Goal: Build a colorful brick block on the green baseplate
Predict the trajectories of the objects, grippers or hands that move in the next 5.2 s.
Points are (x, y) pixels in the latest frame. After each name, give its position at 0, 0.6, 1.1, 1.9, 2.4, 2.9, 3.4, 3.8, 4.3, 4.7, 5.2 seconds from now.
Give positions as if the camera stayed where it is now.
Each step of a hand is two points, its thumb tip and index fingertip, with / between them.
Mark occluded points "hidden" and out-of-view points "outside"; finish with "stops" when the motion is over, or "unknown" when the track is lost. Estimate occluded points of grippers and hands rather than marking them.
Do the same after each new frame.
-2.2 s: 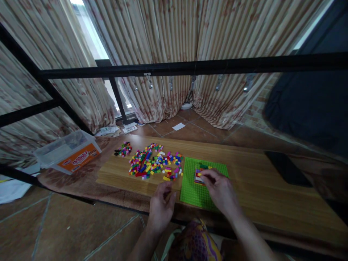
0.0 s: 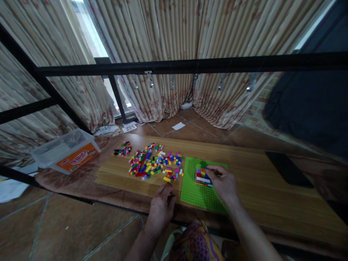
small yellow brick: hidden hidden hidden hidden (186, 176) (198, 174) (202, 172) (203, 172) hidden hidden hidden
left hand: (172, 198)/(176, 192) (172, 198)/(176, 192) (164, 188)/(169, 182) (152, 173)/(153, 171) (190, 178)/(188, 175) (198, 173)/(197, 177) (198, 172)/(198, 177) (185, 183)/(186, 185) stops
right hand: (207, 169)/(206, 168) (203, 169)/(208, 164) (205, 169)/(207, 165) (217, 164)/(215, 163) (198, 179)/(194, 174) (198, 177)/(195, 175) (205, 173)/(202, 172) (206, 171)/(205, 171) (203, 173)/(202, 173) stops

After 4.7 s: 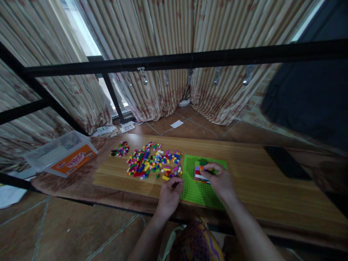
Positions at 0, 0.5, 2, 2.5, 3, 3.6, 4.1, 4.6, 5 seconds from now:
small yellow brick: hidden hidden hidden (157, 166) (203, 172) (205, 174) stops
left hand: (183, 183)/(185, 183) (183, 183)/(184, 185) (148, 169)/(148, 166) (158, 166)/(160, 166) (200, 173)/(205, 174) (193, 167)/(193, 164) (199, 171)/(196, 165) stops
right hand: (201, 170)/(203, 169) (199, 170)/(203, 169) (215, 165)/(216, 166) (220, 162)/(220, 163) (205, 174)/(199, 171) (208, 174)/(205, 173) (207, 174)/(205, 172) (206, 173)/(208, 171) (206, 173)/(209, 171)

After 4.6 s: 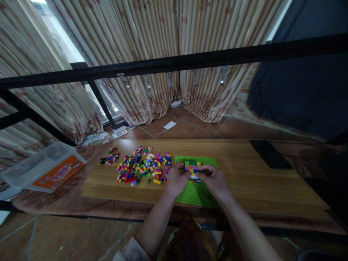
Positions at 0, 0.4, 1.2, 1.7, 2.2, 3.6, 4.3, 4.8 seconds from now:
small red brick: hidden hidden hidden hidden hidden hidden (181, 176) (196, 180)
left hand: (189, 172)/(188, 166) (188, 173)/(188, 167) (147, 195)/(149, 189) (154, 180)/(156, 174) (156, 177)/(159, 171) (158, 161)/(160, 159) (180, 174)/(182, 175) (193, 176)/(195, 182)
right hand: (196, 173)/(198, 170) (195, 173)/(198, 170) (205, 163)/(206, 164) (202, 165)/(204, 165) (201, 165)/(202, 165) (199, 165)/(200, 166) (187, 179)/(184, 174) (198, 182)/(196, 179)

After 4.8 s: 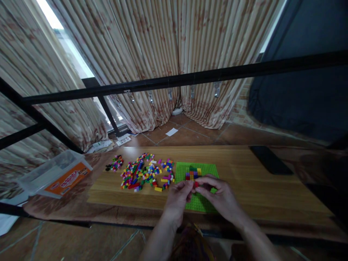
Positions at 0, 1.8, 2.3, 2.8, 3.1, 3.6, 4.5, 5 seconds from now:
red square brick: hidden hidden hidden hidden hidden hidden (193, 183) (203, 190)
left hand: (193, 181)/(195, 187) (197, 181)/(187, 171) (198, 181)/(190, 172) unknown
right hand: (198, 187)/(196, 184) (206, 196)/(201, 176) (209, 189)/(207, 179) (203, 185)/(202, 176) (208, 184)/(206, 175) (205, 181)/(205, 175) (199, 185)/(192, 179) (206, 191)/(200, 188)

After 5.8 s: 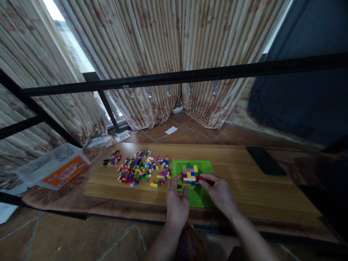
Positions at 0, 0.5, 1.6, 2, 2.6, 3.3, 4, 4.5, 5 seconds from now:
left hand: (185, 187)/(183, 177) (190, 192)/(187, 175) (189, 192)/(186, 177) (186, 190)/(180, 174) (189, 171)/(188, 167) (188, 172)/(187, 167) (189, 169)/(190, 163) (189, 168)/(189, 163) (188, 167)/(186, 161)
right hand: (200, 180)/(198, 176) (198, 180)/(198, 176) (197, 175)/(197, 176) (206, 169)/(202, 175) (204, 172)/(201, 176) (201, 168)/(201, 167) (194, 168)/(192, 167) (193, 166)/(190, 164) (194, 165)/(191, 163)

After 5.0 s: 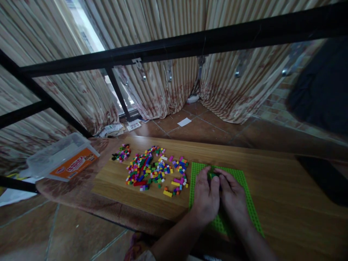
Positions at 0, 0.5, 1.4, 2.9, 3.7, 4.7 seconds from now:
left hand: (215, 179)/(210, 168) (165, 154)/(163, 152) (169, 155)/(166, 152) (210, 170)/(213, 172) (209, 171)/(214, 176) (177, 184)/(182, 185)
right hand: (222, 176)/(215, 171) (184, 185)/(180, 179) (175, 179)/(170, 180) (216, 174)/(211, 166) (214, 173)/(211, 167) (228, 164)/(226, 163)

